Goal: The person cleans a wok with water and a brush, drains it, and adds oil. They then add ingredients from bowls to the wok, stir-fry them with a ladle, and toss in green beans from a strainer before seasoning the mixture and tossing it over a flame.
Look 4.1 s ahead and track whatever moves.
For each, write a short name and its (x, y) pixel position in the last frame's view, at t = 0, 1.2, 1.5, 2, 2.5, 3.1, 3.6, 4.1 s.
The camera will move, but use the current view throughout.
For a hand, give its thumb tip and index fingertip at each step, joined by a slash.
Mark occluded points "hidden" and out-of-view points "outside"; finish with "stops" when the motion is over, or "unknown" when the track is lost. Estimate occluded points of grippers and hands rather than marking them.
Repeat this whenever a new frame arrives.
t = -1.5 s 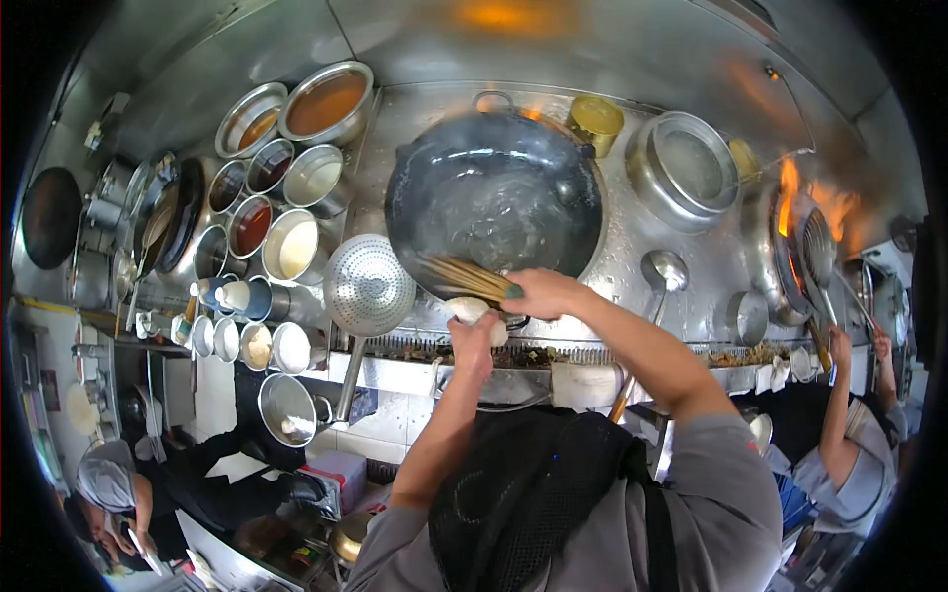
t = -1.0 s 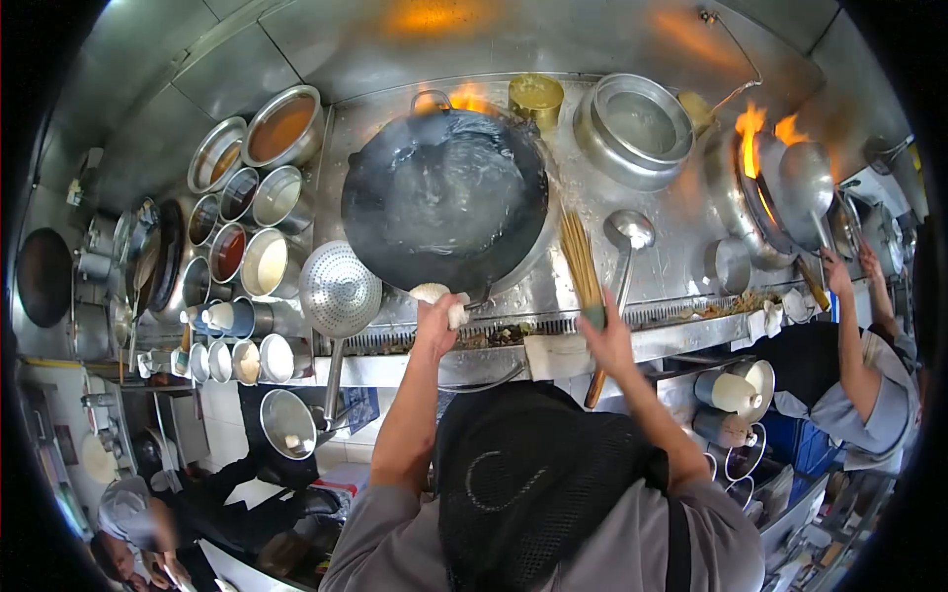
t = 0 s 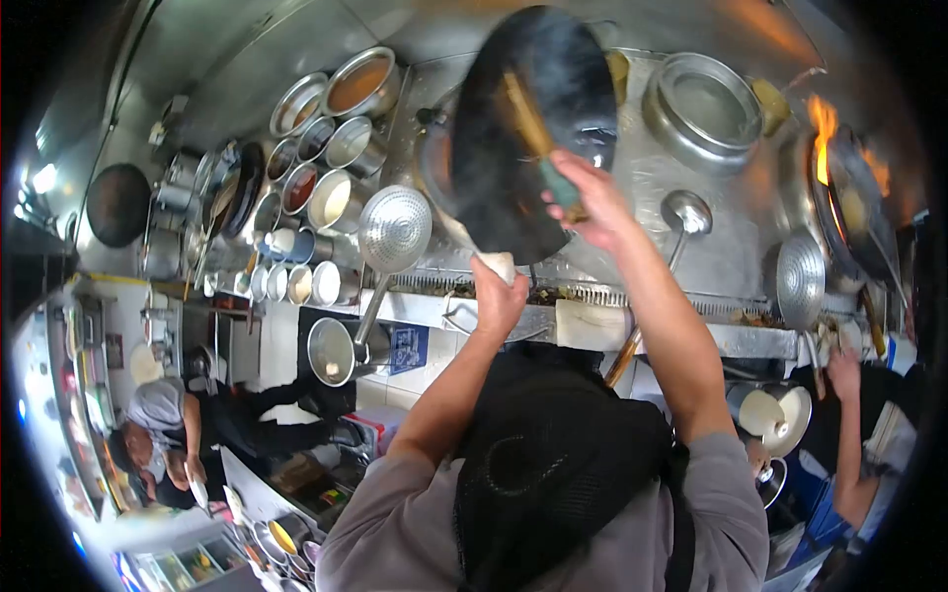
large black wok: (533, 136) (495, 156) (495, 157) (515, 157) (499, 153) (487, 157) (493, 156) (492, 150)
bamboo wok brush: (541, 145) (603, 301) (647, 231) (613, 193) (611, 82) (463, 202) (499, 198) (439, 192)
white handle cloth: (496, 265) (462, 242) (471, 248) (462, 278) (465, 237) (455, 240) stops
left hand: (517, 269)/(490, 245) (476, 235)/(475, 228) (479, 234)/(485, 234) (478, 279)/(478, 264) (477, 242)/(474, 235) (463, 233)/(459, 226) stops
right hand: (562, 151)/(550, 153) (611, 324)/(649, 291) (628, 290)/(676, 262) (599, 254)/(629, 225) (635, 121)/(631, 85) (498, 198)/(496, 171) (536, 191)/(533, 172) (472, 202)/(476, 179)

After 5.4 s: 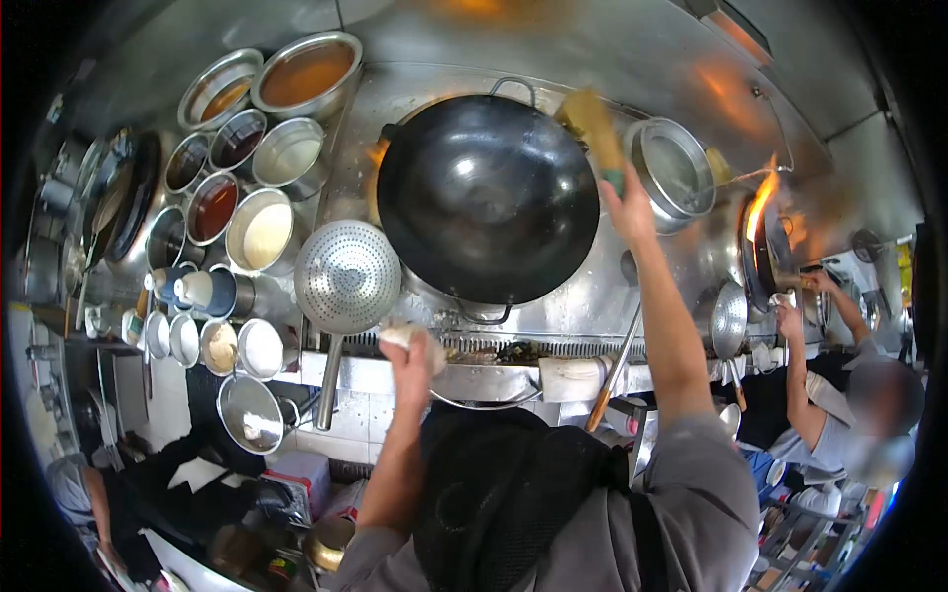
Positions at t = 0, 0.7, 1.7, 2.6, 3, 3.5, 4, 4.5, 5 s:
bamboo wok brush: (598, 141) (588, 359) stops
white handle cloth: (412, 342) (388, 389) stops
perforated steel strainer: (347, 277) (347, 277) (347, 277) (347, 277) (347, 277) (347, 277) (349, 280) (333, 343) (412, 375)
steel green-bean bowl: hidden hidden outside outside outside outside outside (283, 472) (392, 405)
green beans: hidden hidden hidden outside outside outside outside (280, 439) (424, 465)
left hand: (417, 331)/(400, 324) (389, 416)/(351, 410) outside outside outside outside outside (282, 471)/(264, 468) (333, 408)/(329, 413)
right hand: (601, 186)/(619, 163) (570, 361)/(581, 329) (429, 500)/(414, 487) (433, 518)/(420, 499) (420, 503)/(409, 491) (421, 548)/(408, 527) (311, 381)/(311, 387) (399, 472)/(404, 463) (474, 516)/(482, 510)

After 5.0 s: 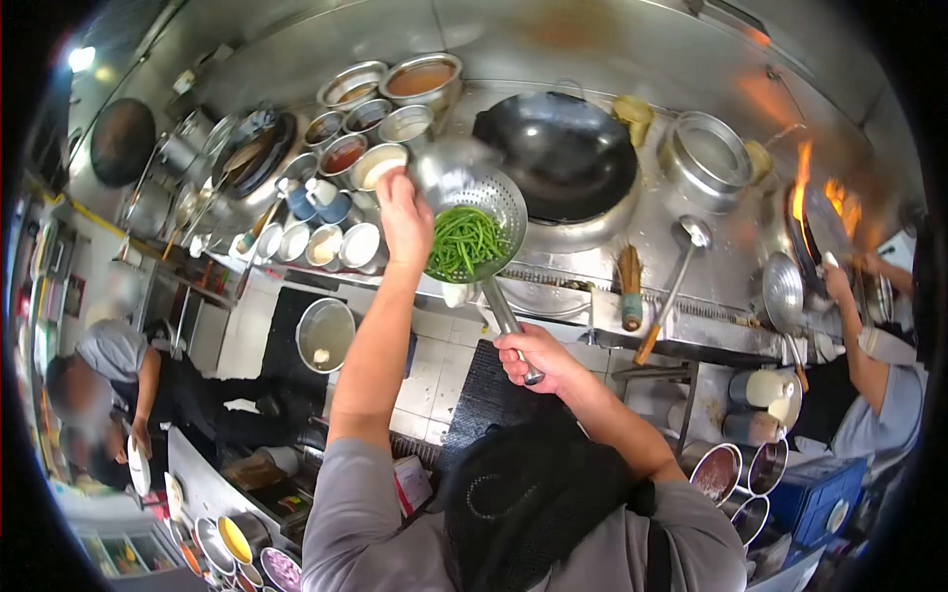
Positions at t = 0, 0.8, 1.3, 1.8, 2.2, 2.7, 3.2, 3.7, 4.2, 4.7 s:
perforated steel strainer: (472, 222) (630, 164) (502, 217) (418, 318) (407, 340) (490, 257) (605, 184) (676, 164) (729, 138) (727, 141)
steel green-bean bowl: (452, 175) (395, 277) outside outside stops
green beans: (464, 241) (628, 177) (498, 255) (416, 362) (412, 372) (500, 273) (613, 197) (679, 175) (732, 140) (729, 143)
left hand: (414, 193)/(412, 183) (404, 310)/(391, 302) outside outside (353, 390)/(323, 387) (444, 274)/(402, 259) (531, 176)/(526, 163) (617, 142)/(612, 139) (583, 257)/(581, 239) (585, 294)/(577, 277)
right hand: (497, 337)/(506, 337) (673, 282)/(670, 277) (579, 305)/(572, 315) (517, 401)/(530, 398) (526, 434)/(528, 422) (571, 382)/(574, 374) (648, 313)/(648, 311) (698, 280)/(693, 276) (727, 180)/(730, 184) (714, 168)/(721, 172)

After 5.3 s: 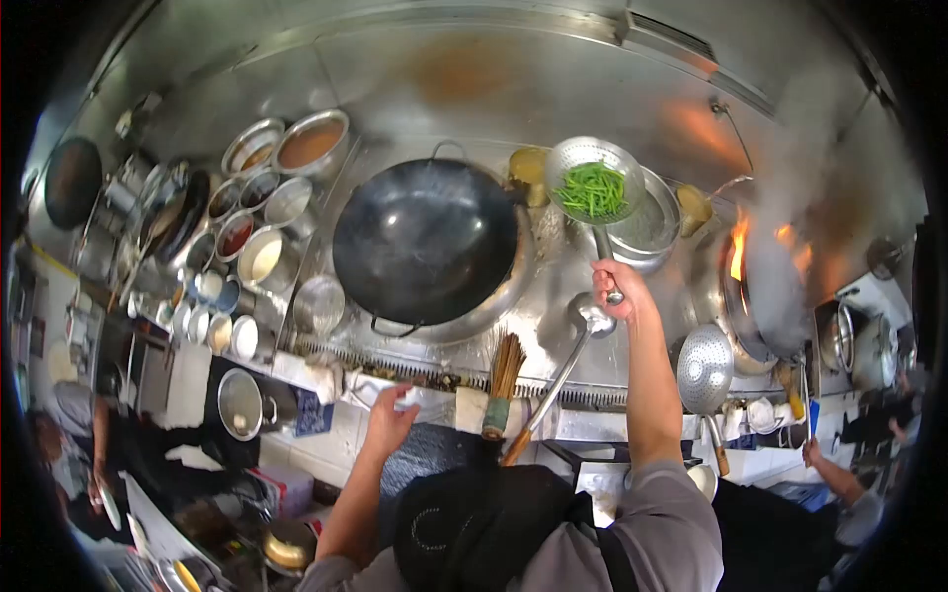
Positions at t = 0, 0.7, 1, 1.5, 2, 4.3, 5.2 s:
perforated steel strainer: (594, 181) (376, 227) (311, 285) (318, 307) stops
green beans: (591, 189) (378, 235) (311, 292) (322, 307) stops
left hand: (415, 405)/(404, 382) (382, 428)/(351, 399) (343, 548)/(320, 542) outside outside outside (311, 392)/(301, 382)
right hand: (594, 258)/(607, 269) (381, 329)/(392, 333) (311, 374)/(316, 376) (279, 382)/(292, 401) (334, 480)/(350, 481) (334, 496)/(344, 498) (486, 394)/(519, 376)

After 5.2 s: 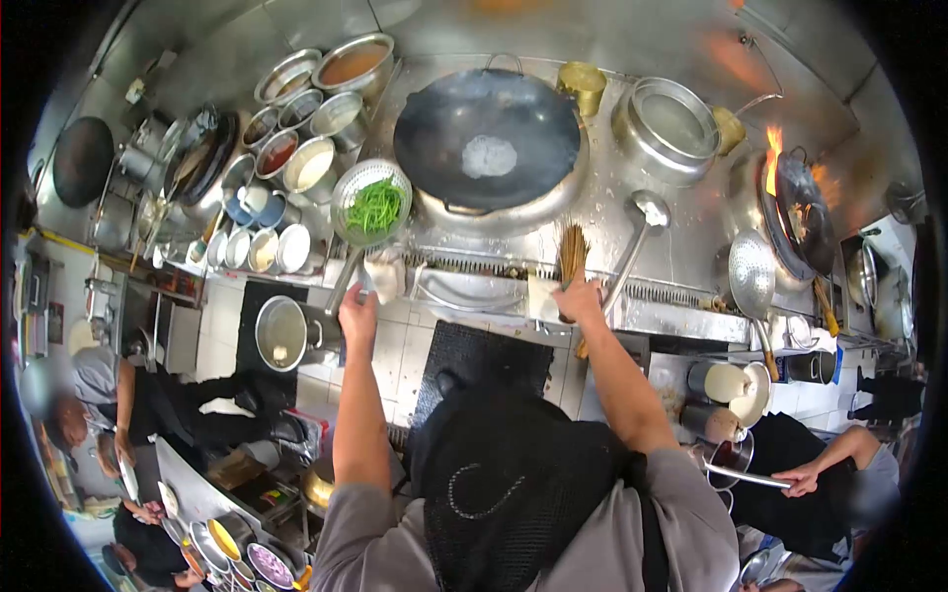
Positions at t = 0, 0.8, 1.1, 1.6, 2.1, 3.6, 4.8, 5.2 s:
bamboo wok brush: (570, 266) (574, 274) (518, 179) (538, 139) (566, 151) (622, 95) (568, 159) (442, 121)
white handle cloth: (385, 278) (431, 244) (462, 221) (462, 223) (457, 219) (448, 211) (453, 222) (464, 218)
left hand: (372, 292)/(358, 283) (407, 218)/(432, 220) (472, 206)/(471, 200) (462, 206)/(464, 201) (462, 204)/(466, 202) (458, 207)/(457, 200) (459, 219)/(451, 210) (463, 215)/(455, 205)
right hand: (556, 280)/(585, 263) (565, 310)/(587, 283) (534, 194)/(544, 171) (531, 160)/(537, 134) (574, 174)/(580, 162) (623, 131)/(640, 107) (585, 190)/(588, 159) (460, 142)/(465, 112)

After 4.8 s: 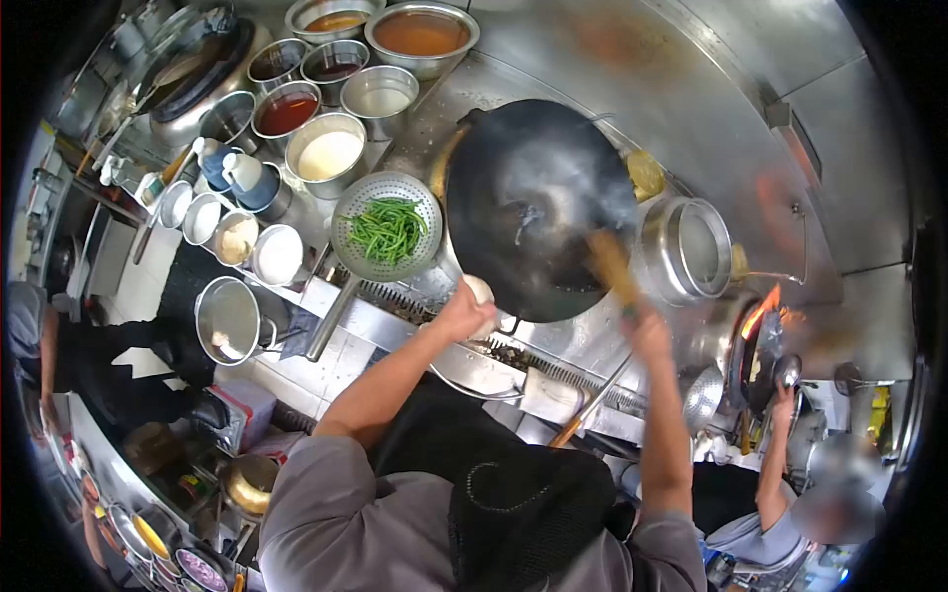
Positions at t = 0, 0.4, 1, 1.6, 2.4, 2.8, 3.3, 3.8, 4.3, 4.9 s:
bamboo wok brush: (615, 274) (508, 171) (635, 174) (532, 290) (565, 370) stops
white handle cloth: (480, 296) (489, 290) (480, 286) (483, 284) (392, 340) (388, 327) stops
long steel ladle with wooden grip: (607, 385) (607, 385) (607, 385) (607, 385) (628, 358) (628, 378) (581, 111) (417, 30) (507, 82) (573, 215)
left hand: (493, 301)/(481, 281) (494, 292)/(483, 272) (492, 288)/(484, 273) (495, 287)/(484, 275) (397, 342)/(390, 321) (394, 332)/(379, 312) (381, 348)/(357, 314) (361, 354)/(351, 335) (352, 344)/(347, 330) (513, 345)/(526, 302)
right hand: (619, 317)/(635, 286) (522, 211)/(544, 181) (618, 210)/(643, 192) (594, 308)/(595, 276) (598, 374)/(626, 362) (605, 400)/(630, 390) (571, 236)/(591, 207) (430, 54)/(429, 59) (539, 202)/(554, 175) (573, 327)/(590, 292)

